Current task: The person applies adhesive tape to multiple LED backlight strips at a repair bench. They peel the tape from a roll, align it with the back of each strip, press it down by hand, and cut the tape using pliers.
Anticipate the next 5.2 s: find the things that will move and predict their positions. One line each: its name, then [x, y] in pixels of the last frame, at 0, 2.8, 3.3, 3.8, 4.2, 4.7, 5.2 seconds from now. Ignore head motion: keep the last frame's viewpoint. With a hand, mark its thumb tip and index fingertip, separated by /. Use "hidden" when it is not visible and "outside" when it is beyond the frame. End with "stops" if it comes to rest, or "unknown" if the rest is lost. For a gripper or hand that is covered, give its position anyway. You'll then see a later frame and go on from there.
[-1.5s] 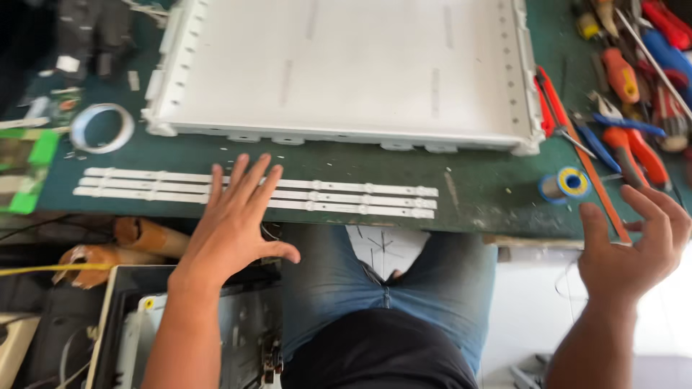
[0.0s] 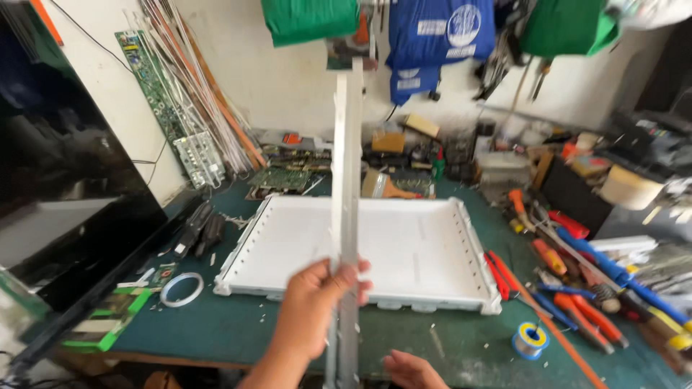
white TV backlight housing: [362, 249] hidden hidden [365, 247] [365, 264] stops
LED backlight strip: [346, 232] hidden outside outside [548, 323] [360, 362] [327, 358]
LED backlight strip: [338, 221] hidden outside [570, 355] [515, 293] [351, 364] [323, 360]
LED backlight strip: [353, 221] hidden outside [596, 385] [544, 311] [358, 352] [328, 353]

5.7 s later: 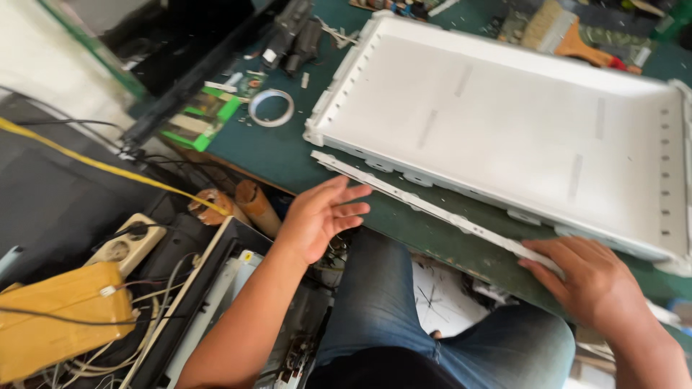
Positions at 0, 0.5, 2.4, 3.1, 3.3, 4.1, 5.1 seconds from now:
white adhesive tape roll: [270, 108] hidden [389, 149] [505, 310] [518, 320] [486, 321] [473, 325]
blue and yellow solder spool: [682, 313] outside hidden outside stops
right hand: [529, 271]/[530, 253] outside unknown

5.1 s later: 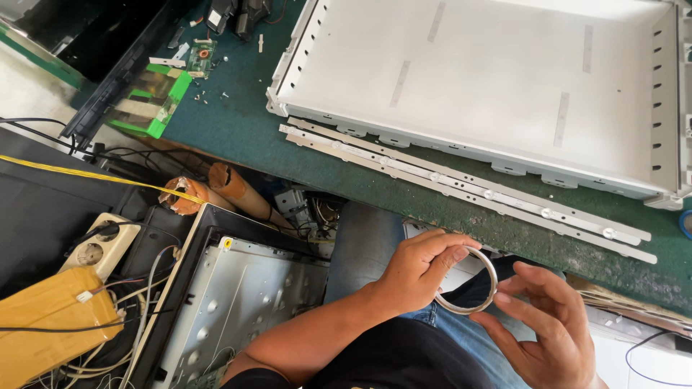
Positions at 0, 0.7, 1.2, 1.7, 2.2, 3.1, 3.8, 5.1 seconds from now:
white adhesive tape roll: [465, 280] [460, 279] [472, 269] [477, 259] [479, 255] [531, 241] [545, 284] [391, 207]
LED backlight strip: [460, 196] [460, 196] [460, 196] [460, 196] [460, 196] [460, 196] [460, 196] [509, 226]
left hand: [464, 256]/[478, 249] [457, 254]/[473, 250] [460, 242]/[476, 242] [457, 234]/[473, 231] [464, 224]/[483, 221] [514, 265]/[523, 230] [309, 146]/[302, 134] [351, 192]/[347, 174]
right hand: [480, 321]/[505, 301] [468, 318]/[497, 288] [490, 308]/[497, 285] [497, 298]/[510, 272] [492, 287]/[513, 260] [500, 275]/[507, 271] [541, 289]/[546, 290] [369, 196]/[372, 205]

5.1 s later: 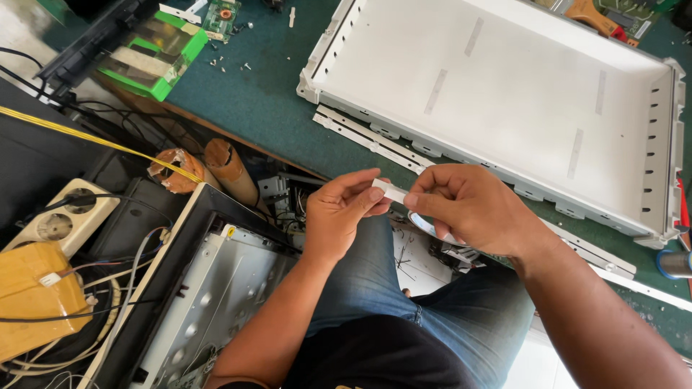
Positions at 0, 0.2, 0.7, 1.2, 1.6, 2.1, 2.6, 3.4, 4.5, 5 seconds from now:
white adhesive tape roll: [435, 223] [441, 221] [441, 214] [522, 268] [461, 330] [466, 296] [468, 285] [463, 280] [456, 277] [456, 309]
LED backlight strip: [541, 254] [544, 251] [534, 242] [529, 259] [471, 345] [495, 351] [499, 341] [500, 337] [492, 338] [481, 328]
left hand: [382, 198]/[378, 178] [382, 189]/[383, 177] [377, 197]/[376, 181] [381, 178]/[381, 176] [396, 239]/[393, 227] [442, 242]/[450, 221] [445, 241]/[453, 219] [448, 241]/[454, 218] [446, 223]/[447, 215] [429, 211]/[430, 203]
right hand: [414, 208]/[412, 217] [412, 201]/[413, 212] [416, 194]/[416, 205] [539, 248]/[528, 261] [469, 316]/[466, 326] [462, 267]/[456, 269] [466, 257]/[461, 261] [464, 251]/[457, 255] [451, 254]/[446, 252] [451, 287]/[445, 288]

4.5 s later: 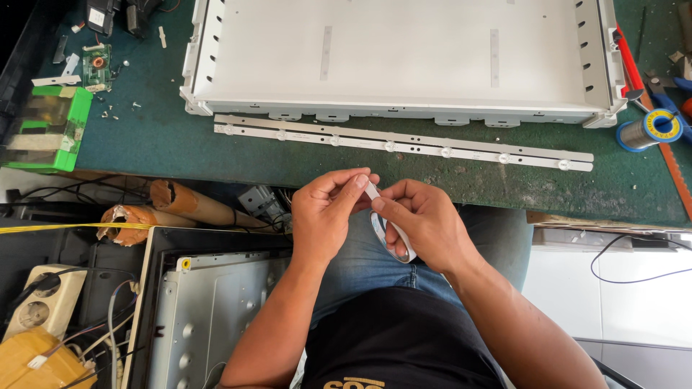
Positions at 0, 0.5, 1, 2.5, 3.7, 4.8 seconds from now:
white adhesive tape roll: [393, 232] [412, 261] [446, 280] [514, 320] hidden hidden
LED backlight strip: [443, 279] [433, 272] [425, 247] [423, 238] [410, 235] [406, 242]
left hand: [367, 183]/[368, 174] [349, 177]/[351, 168] [327, 159]/[328, 151] [304, 152]/[304, 147] [302, 159]/[300, 155] [298, 162]/[295, 158]
right hand: [378, 212]/[378, 211] [399, 242]/[398, 244] [445, 277]/[442, 275] [511, 319]/[508, 324] [528, 326]/[525, 328] [527, 333]/[524, 334]

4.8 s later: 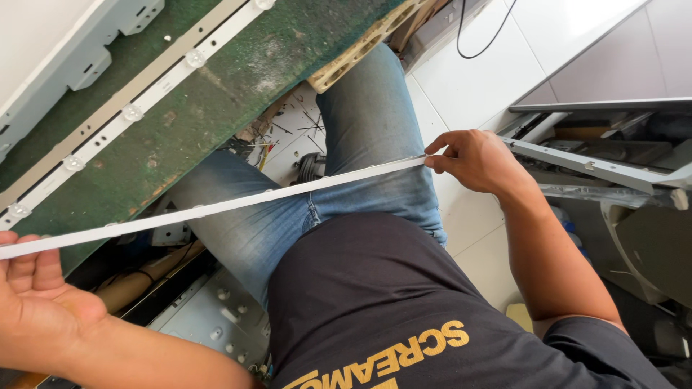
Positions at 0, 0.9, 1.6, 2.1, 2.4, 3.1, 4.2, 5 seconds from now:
white adhesive tape roll: hidden hidden hidden hidden hidden hidden [445, 153] [396, 11]
LED backlight strip: [227, 205] [228, 207] [232, 209] [233, 208] [233, 209] [226, 209] [206, 215] [159, 130]
right hand: [428, 165]/[431, 165] [431, 171]/[437, 167] [430, 172]/[433, 172] [431, 176]/[436, 176] [430, 176]/[436, 177] [427, 175]/[435, 175] [439, 155]/[445, 162] [361, 1]/[394, 12]

